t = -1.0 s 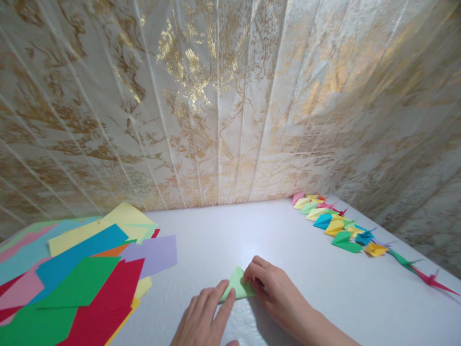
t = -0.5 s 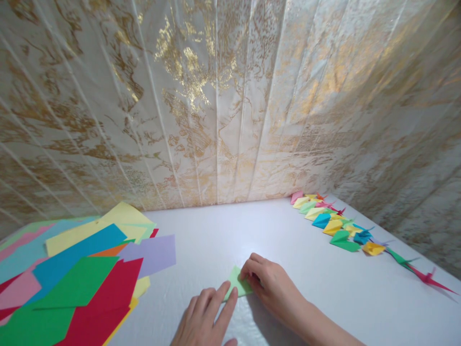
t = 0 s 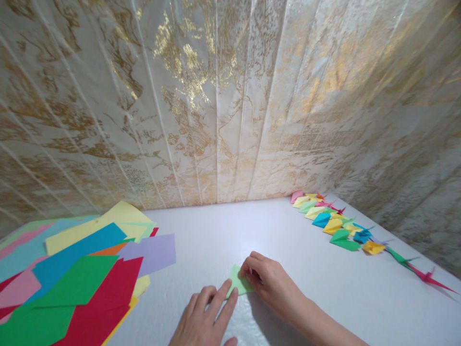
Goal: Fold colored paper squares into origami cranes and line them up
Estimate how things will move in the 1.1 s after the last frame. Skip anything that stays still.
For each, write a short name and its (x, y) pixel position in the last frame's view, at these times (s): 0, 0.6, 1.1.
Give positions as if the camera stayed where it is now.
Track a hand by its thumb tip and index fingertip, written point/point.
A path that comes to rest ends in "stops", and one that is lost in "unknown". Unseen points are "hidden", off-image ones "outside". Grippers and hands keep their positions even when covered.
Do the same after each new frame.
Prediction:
left hand: (226, 324)/(236, 293) (230, 327)/(235, 293) (233, 331)/(225, 301)
right hand: (254, 274)/(240, 280) (247, 288)/(241, 280) (254, 291)/(242, 279)

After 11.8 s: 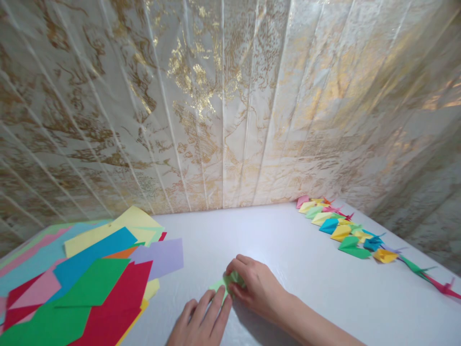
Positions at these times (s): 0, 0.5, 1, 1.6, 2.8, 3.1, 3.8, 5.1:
light green origami paper: (227, 284) (227, 288) (229, 287) (214, 274) (213, 282) (210, 275) (219, 267) (225, 293)
left hand: (199, 318)/(227, 298) (203, 316)/(217, 307) (202, 321)/(215, 282) (205, 265)/(201, 277) (222, 288)/(223, 282) (218, 281)/(219, 276) (222, 283)/(218, 289) (221, 283)/(220, 294)
right hand: (235, 284)/(226, 278) (246, 291)/(227, 268) (239, 290)/(228, 270) (228, 275)/(222, 259) (228, 279)/(226, 284) (222, 288)/(219, 286) (229, 279)/(231, 289) (224, 284)/(226, 282)

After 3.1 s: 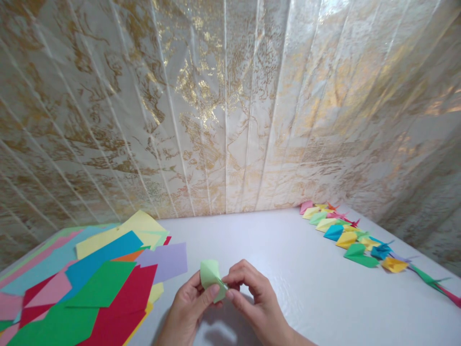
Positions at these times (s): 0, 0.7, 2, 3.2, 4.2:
light green origami paper: (213, 279) (222, 272) (228, 298) (225, 285) (224, 298)
left hand: (221, 285)/(223, 280) (225, 287)/(221, 294) (224, 287)/(223, 299) (228, 286)/(224, 305) (222, 282)/(218, 303)
right hand: (225, 293)/(222, 291) (232, 284)/(234, 294) (227, 289)/(229, 287) (226, 282)/(228, 286) (224, 286)/(229, 295)

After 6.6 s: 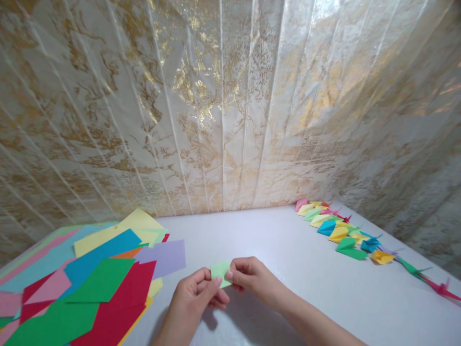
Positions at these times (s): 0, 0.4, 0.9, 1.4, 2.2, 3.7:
light green origami paper: (221, 274) (229, 288) (232, 290) (231, 293) (232, 299) (231, 300)
left hand: (222, 272)/(218, 289) (210, 303)/(230, 296) (206, 312)/(227, 305) (208, 316)/(227, 308) (218, 326)/(233, 319) (210, 325)/(237, 315)
right hand: (223, 272)/(236, 286) (236, 282)/(243, 296) (242, 293)/(237, 296) (237, 299)/(236, 299) (232, 296)/(234, 293) (234, 288)/(234, 288)

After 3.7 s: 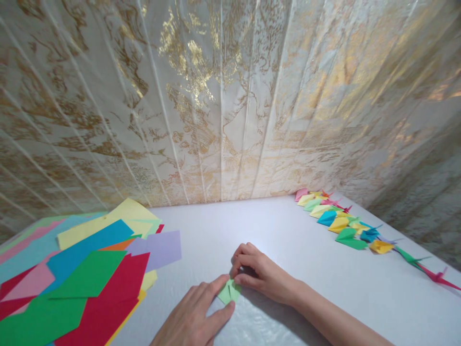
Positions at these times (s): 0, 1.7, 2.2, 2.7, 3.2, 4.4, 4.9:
light green origami paper: (229, 292) (227, 293) (223, 294) (219, 296) (221, 295) stops
left hand: (207, 317)/(236, 307) (202, 330)/(233, 290) (206, 313)/(227, 295) (211, 302)/(216, 313) (208, 293)/(214, 308) (209, 289)/(215, 304) (209, 293)/(217, 300)
right hand: (232, 280)/(232, 279) (239, 287)/(233, 266) (238, 298)/(226, 301) (234, 303)/(223, 313) (236, 322)/(224, 326) (236, 318)/(223, 323) (230, 329)/(217, 316)

